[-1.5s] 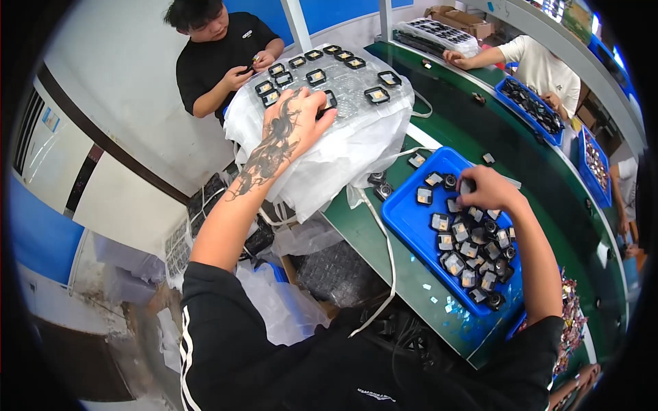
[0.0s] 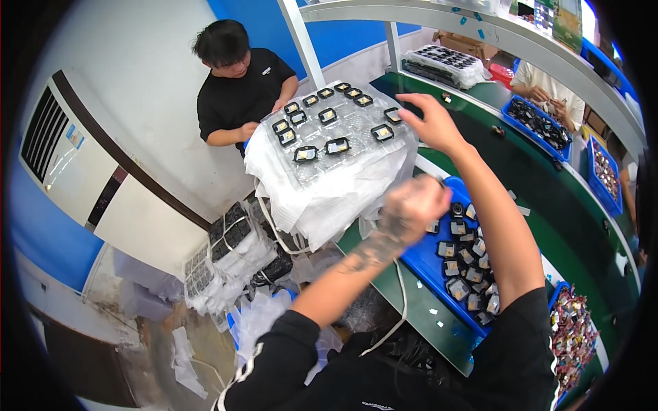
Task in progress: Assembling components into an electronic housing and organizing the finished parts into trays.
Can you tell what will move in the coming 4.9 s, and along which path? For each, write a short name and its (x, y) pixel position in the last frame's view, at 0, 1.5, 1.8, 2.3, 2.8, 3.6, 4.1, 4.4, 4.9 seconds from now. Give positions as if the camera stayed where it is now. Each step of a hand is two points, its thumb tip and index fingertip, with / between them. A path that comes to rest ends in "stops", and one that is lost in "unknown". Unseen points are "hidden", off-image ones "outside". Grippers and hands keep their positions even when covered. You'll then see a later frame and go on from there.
black square housing: (328, 116) (328, 116) (328, 116) (328, 116) (328, 116) (335, 124) (339, 130) (337, 126) (320, 123)
bunch of black square housings: (353, 94) (353, 94) (353, 94) (315, 103) (337, 134) (412, 153) hidden hidden hidden
black square housing: hidden hidden hidden hidden hidden hidden (418, 186) (413, 183) (406, 179)
left hand: (442, 192)/(433, 196) (460, 253)/(463, 233) (313, 98)/(299, 76) (305, 118)/(304, 109) (298, 105)/(295, 91) (344, 110)/(337, 116) (355, 138)/(341, 121) (351, 133)/(335, 116) (328, 127)/(316, 114)
right hand: (398, 115)/(398, 99) (477, 201)/(476, 195) (392, 141)/(395, 105) (302, 112)/(311, 92) (322, 125)/(333, 119) (400, 155)/(405, 147) (455, 245)/(464, 233) (414, 195)/(423, 181) (402, 177)/(405, 173)

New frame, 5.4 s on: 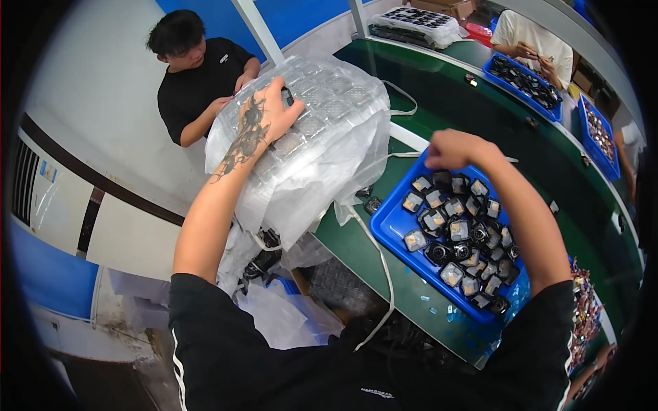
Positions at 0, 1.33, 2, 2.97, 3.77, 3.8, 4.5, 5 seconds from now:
clear plastic compartment tray: (301, 108) (301, 108) (301, 108) (301, 108) (301, 108) (301, 108) (290, 115) (286, 109)
black square housing: (287, 98) (290, 115) (322, 214) hidden hidden hidden hidden hidden
black square housing: (372, 204) (359, 202) (377, 169) hidden hidden hidden hidden hidden
left hand: (298, 102)/(282, 91) (302, 110)/(287, 106) (335, 195)/(332, 193) (380, 198)/(386, 185) (414, 188)/(410, 166) (406, 183)/(401, 160) (291, 155)/(278, 140) (286, 139)/(280, 124)
right hand: (430, 164)/(434, 163) (363, 214)/(361, 185) (378, 176)/(379, 163) (505, 213)/(507, 207) (449, 193)/(448, 180) (455, 189)/(454, 179) (395, 161)/(399, 154) (364, 134)/(366, 121)

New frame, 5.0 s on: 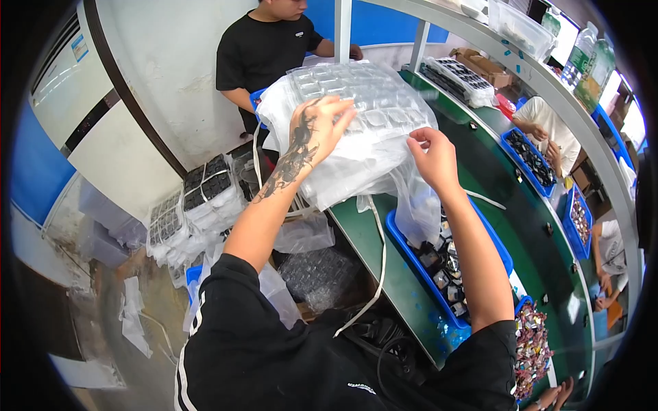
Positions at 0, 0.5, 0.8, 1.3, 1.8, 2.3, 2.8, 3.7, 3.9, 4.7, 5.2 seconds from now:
clear plastic compartment tray: (358, 98) (175, 103) (246, 196) (309, 275) (309, 275) (309, 275) (309, 275) hidden hidden hidden hidden
white foam sheet: (360, 128) (333, 96) (350, 99) (317, 216) (240, 298) (241, 289) (268, 264) stops
left hand: (352, 120)/(349, 106) (146, 204)/(146, 187) (230, 283)/(224, 274) (319, 299)/(319, 295) (211, 299)/(206, 296) (228, 270)/(207, 265) (368, 124)/(363, 103) (402, 198)/(413, 180) (403, 200)/(408, 183) (404, 193)/(398, 183) (459, 257)/(462, 244)
right hand: (409, 144)/(412, 136) (388, 135)/(384, 125) (448, 63)/(441, 55) (365, 263)/(357, 258) (302, 247)/(294, 236) (313, 126)/(314, 91) (365, 126)/(366, 116) (440, 161)/(440, 154) (426, 165)/(424, 155) (473, 211)/(472, 206) (481, 205)/(480, 203)

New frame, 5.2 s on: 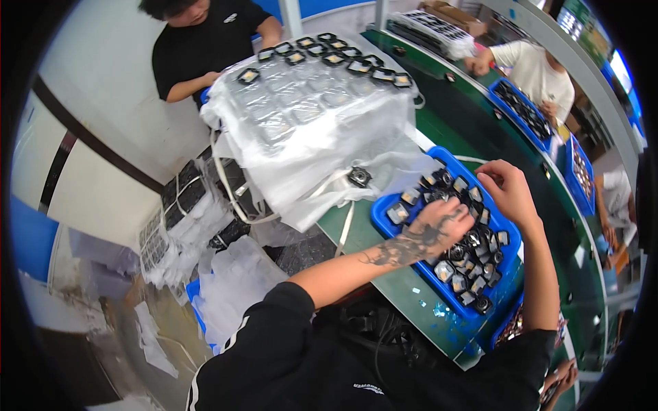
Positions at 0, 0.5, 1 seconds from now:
left hand: (461, 237)/(464, 222) (374, 193)/(368, 190) (345, 52)/(329, 38)
right hand: (481, 178)/(480, 174) (366, 190)/(360, 173) (429, 204)/(427, 189)

